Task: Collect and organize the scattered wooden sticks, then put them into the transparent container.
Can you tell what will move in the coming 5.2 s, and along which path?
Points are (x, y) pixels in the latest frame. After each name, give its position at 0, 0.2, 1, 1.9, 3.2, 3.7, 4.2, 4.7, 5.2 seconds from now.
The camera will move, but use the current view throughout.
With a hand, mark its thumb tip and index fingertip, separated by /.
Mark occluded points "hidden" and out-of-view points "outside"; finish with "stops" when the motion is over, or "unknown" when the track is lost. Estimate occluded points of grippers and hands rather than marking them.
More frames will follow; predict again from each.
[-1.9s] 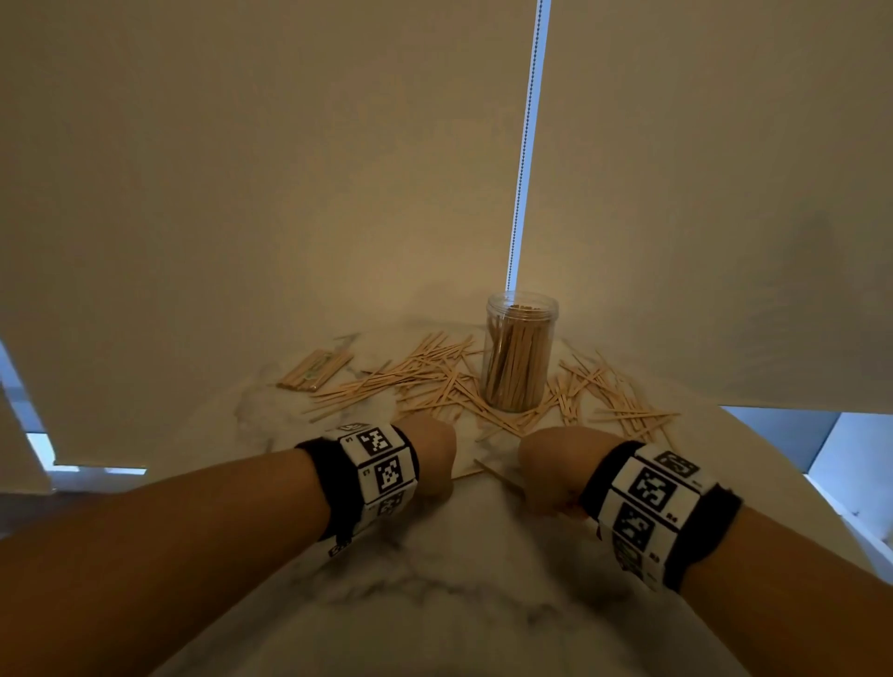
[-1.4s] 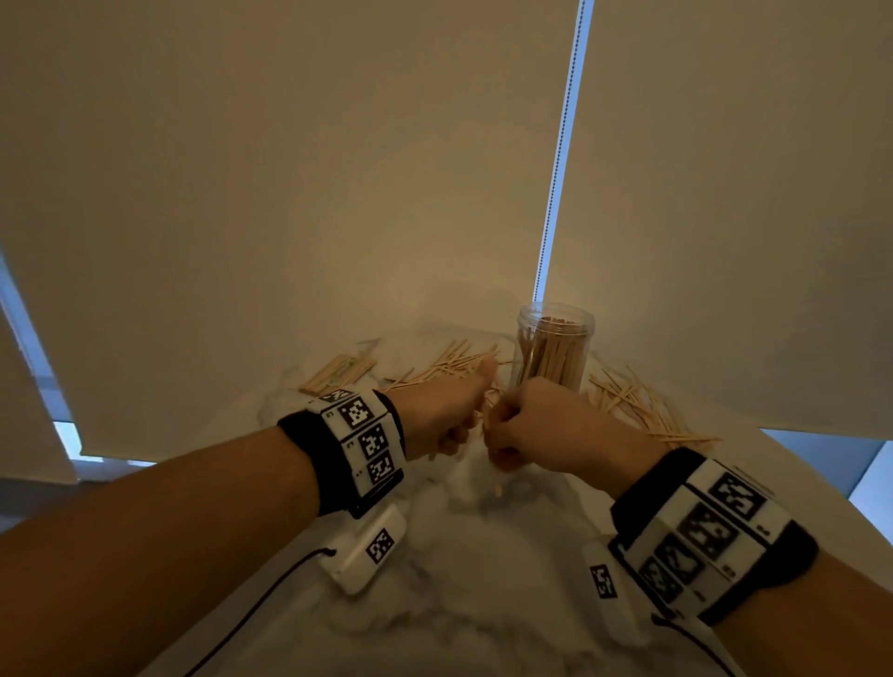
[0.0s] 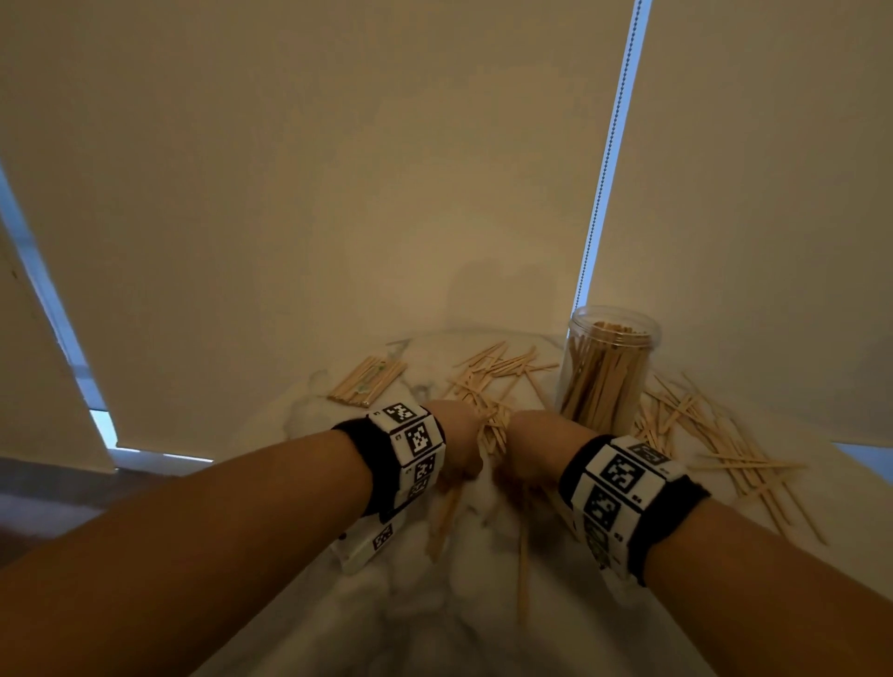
bundle of wooden sticks: hidden (447, 501) (458, 437) (460, 306) (567, 337) (558, 359) (495, 298) (505, 324) (536, 344)
right hand: (499, 467)/(513, 462) (519, 463)/(528, 462) (560, 436)/(564, 454) (513, 376)/(500, 366) (593, 219)/(609, 196) (575, 246)/(558, 276) (514, 342)/(518, 342) (515, 353)/(530, 370) (536, 360)/(550, 349)

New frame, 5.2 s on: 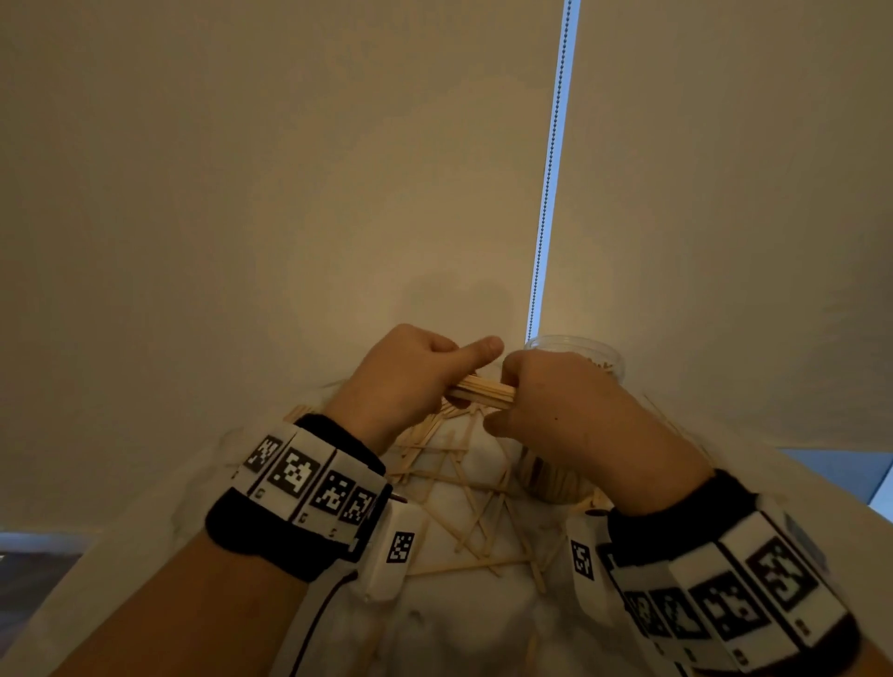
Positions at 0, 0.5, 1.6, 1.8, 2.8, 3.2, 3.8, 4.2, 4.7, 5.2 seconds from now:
bundle of wooden sticks: (483, 391) (476, 354) (568, 350) (558, 384) hidden hidden hidden hidden hidden hidden
bundle of wooden sticks: hidden hidden hidden hidden (428, 405) (466, 406) (445, 430) (432, 510) (401, 534) (403, 547)
left hand: (498, 332)/(473, 389) (464, 296)/(478, 355) (602, 399)/(536, 332) (588, 401)/(538, 336) (429, 393)/(401, 410) (476, 385)/(441, 364) (462, 429)/(454, 414) (463, 501)/(442, 459) (420, 539)/(377, 535) (424, 562)/(378, 552)
right hand: (484, 409)/(500, 394) (512, 294)/(527, 358) (564, 305)/(599, 311) (554, 348)/(573, 339) (441, 430)/(450, 441) (439, 463)/(446, 455) (463, 523)/(481, 523) (464, 670)/(511, 611) (498, 653)/(528, 603) (538, 606)/(547, 574)

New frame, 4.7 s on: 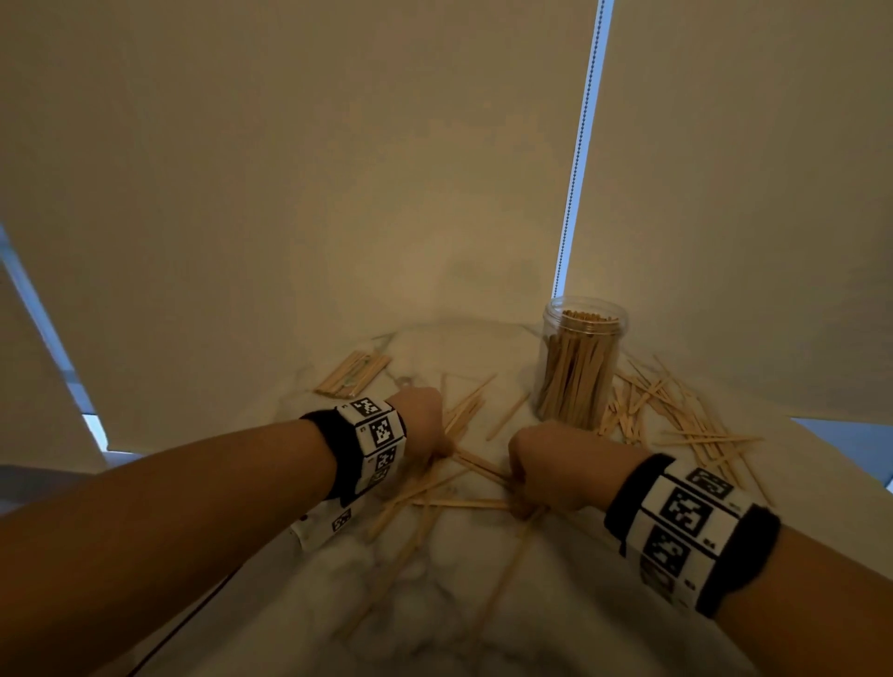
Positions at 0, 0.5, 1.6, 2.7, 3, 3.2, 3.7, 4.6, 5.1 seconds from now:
bundle of wooden sticks: (441, 440) (442, 447) (444, 405) (448, 324) (446, 297) (438, 281) (515, 308) (500, 321) (470, 312)
single wooden stick: hidden hidden hidden hidden hidden hidden hidden (630, 199) (562, 230)
left hand: (455, 447)/(424, 438) (458, 460)/(424, 449) (457, 387)/(462, 401) (445, 293)/(458, 301) (451, 282)/(461, 290) (447, 274)/(462, 276) (523, 303)/(530, 323) (515, 303)/(496, 341) (474, 285)/(493, 317)
right hand: (510, 512)/(533, 485) (541, 489)/(550, 472) (559, 417)/(577, 432) (462, 351)/(473, 368) (472, 383)/(479, 392) (463, 366)/(467, 372) (519, 263)/(518, 264) (587, 228)/(581, 229) (539, 269)/(535, 269)

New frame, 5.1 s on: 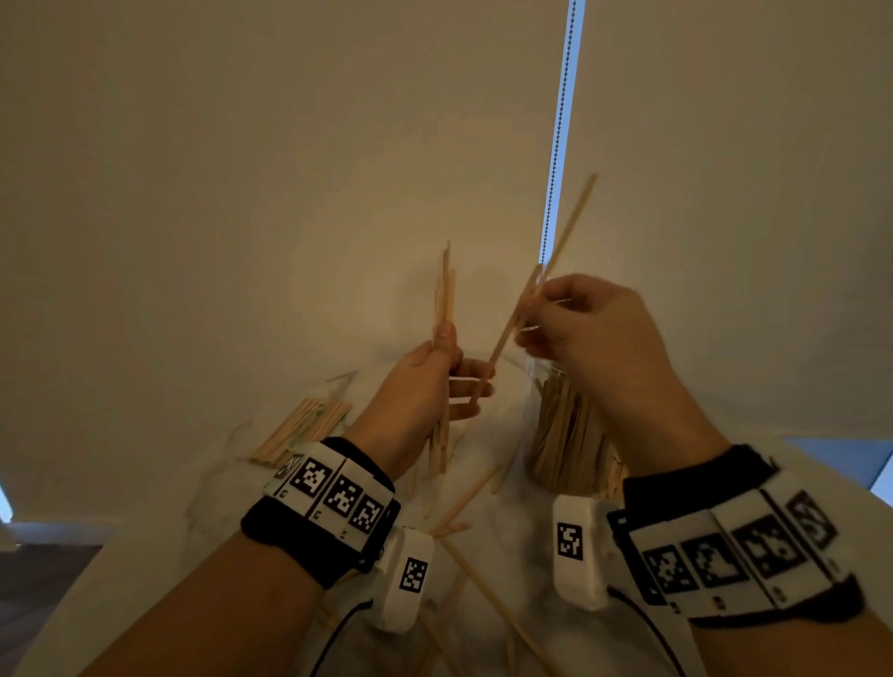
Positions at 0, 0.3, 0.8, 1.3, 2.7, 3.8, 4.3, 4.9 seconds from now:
bundle of wooden sticks: (444, 356) (441, 363) (477, 363) (450, 371) (463, 361) (590, 334) (568, 379) hidden
single wooden stick: (558, 251) (523, 282) hidden hidden hidden hidden hidden hidden
left hand: (447, 322)/(473, 362) (448, 317)/(466, 354) (496, 337)/(496, 372) (450, 315)/(466, 329) (456, 325)/(449, 375) (617, 399)/(551, 331) (605, 402)/(552, 337) (539, 473)/(495, 444)
right hand: (531, 302)/(525, 301) (506, 320)/(500, 334) (517, 292)/(535, 294) (471, 317)/(500, 314) (466, 335)/(499, 360) (595, 284)/(616, 295) (568, 335)/(581, 334) (553, 360)/(571, 374)

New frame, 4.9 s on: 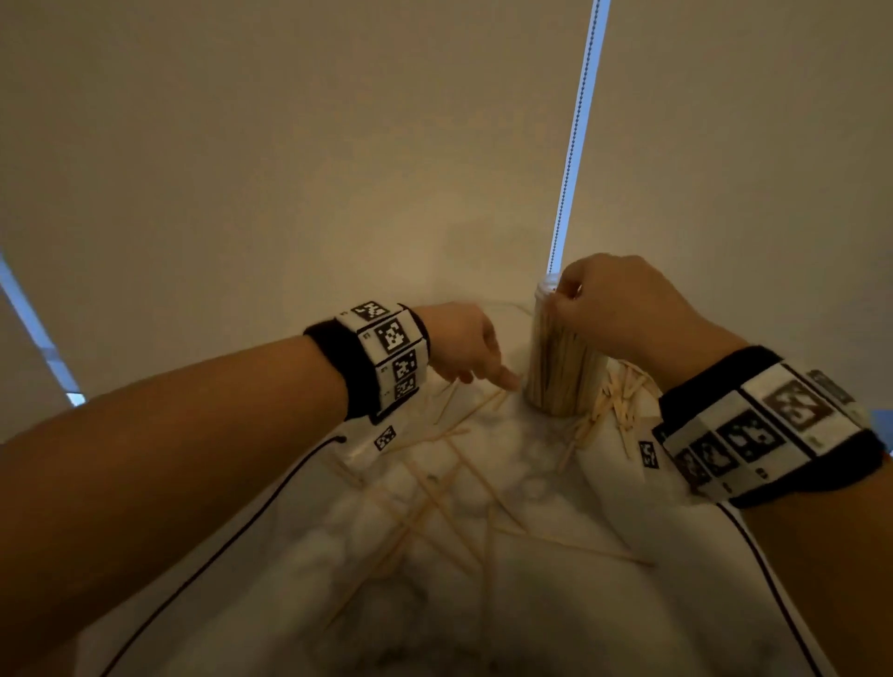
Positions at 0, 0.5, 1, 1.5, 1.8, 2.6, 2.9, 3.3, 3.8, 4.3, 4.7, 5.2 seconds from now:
bundle of wooden sticks: (426, 503) (407, 511) (427, 490) (437, 487) (438, 470) (418, 358) (461, 406) (447, 398) (341, 410) (353, 417) (393, 440) (386, 388)
small bunch of wooden sticks: hidden hidden hidden hidden hidden hidden hidden hidden hidden (556, 526) (503, 485) (497, 373)
left hand: (525, 384)/(494, 365) (387, 555)/(366, 537) (434, 515)/(402, 499) (432, 516)/(421, 489) (429, 492)/(402, 498) (429, 325)/(449, 372) (483, 361)/(495, 411) (477, 352)/(482, 402) (319, 443)/(345, 436) (340, 457)/(346, 461) (388, 468)/(376, 451) (392, 384)/(373, 386)
right hand: (544, 291)/(561, 306) (576, 559)/(581, 551) (452, 550)/(501, 560) (531, 517)/(545, 524) (555, 495)/(578, 528) (486, 393)/(497, 384) (476, 333)/(495, 309) (470, 313)/(458, 338) (533, 452)/(535, 456) (584, 536)/(589, 523) (519, 503)/(534, 495) (502, 393)/(513, 405)

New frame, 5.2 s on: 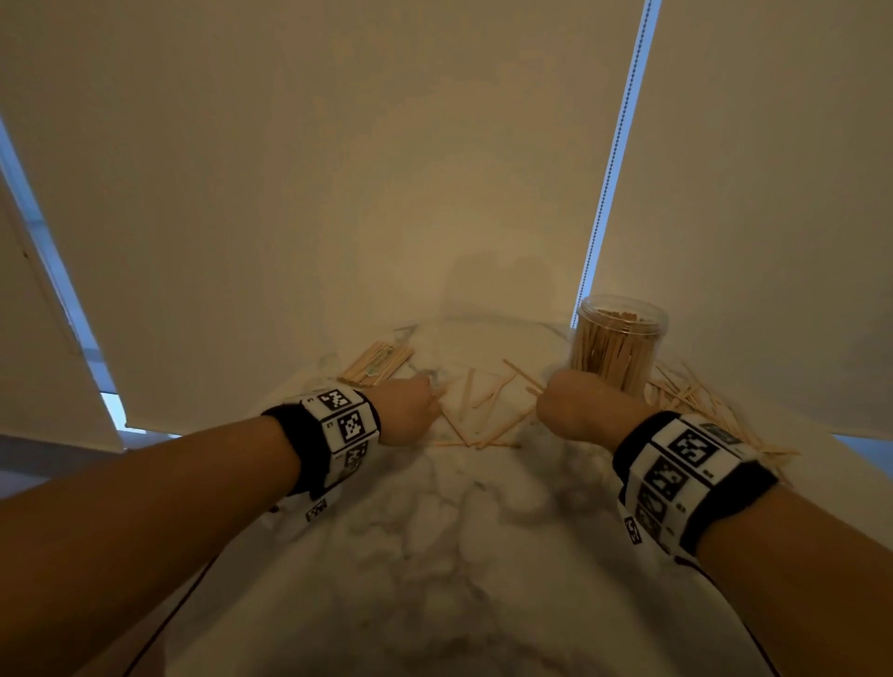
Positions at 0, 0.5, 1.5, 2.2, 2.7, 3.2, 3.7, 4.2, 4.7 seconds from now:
bundle of wooden sticks: (430, 398) (437, 375) (462, 419) (455, 389) (484, 350) (495, 323) (447, 296) (519, 291) (556, 336)
small bunch of wooden sticks: (541, 388) (493, 374) (528, 420) (555, 411) (531, 345) hidden hidden hidden hidden
left hand: (440, 394)/(420, 395) (443, 409)/(420, 394) (452, 440)/(437, 434) (464, 405)/(441, 416) (494, 339)/(509, 347) (497, 300)/(511, 308) (440, 271)/(453, 276) (526, 266)/(528, 259) (577, 297)/(591, 303)
right hand: (548, 407)/(555, 419) (469, 376)/(504, 386) (532, 431)/(540, 419) (568, 425)/(559, 426) (526, 360)/(511, 370) (509, 344)/(491, 335) (514, 358)/(519, 358) (534, 283)/(530, 293) (562, 243)/(549, 255)

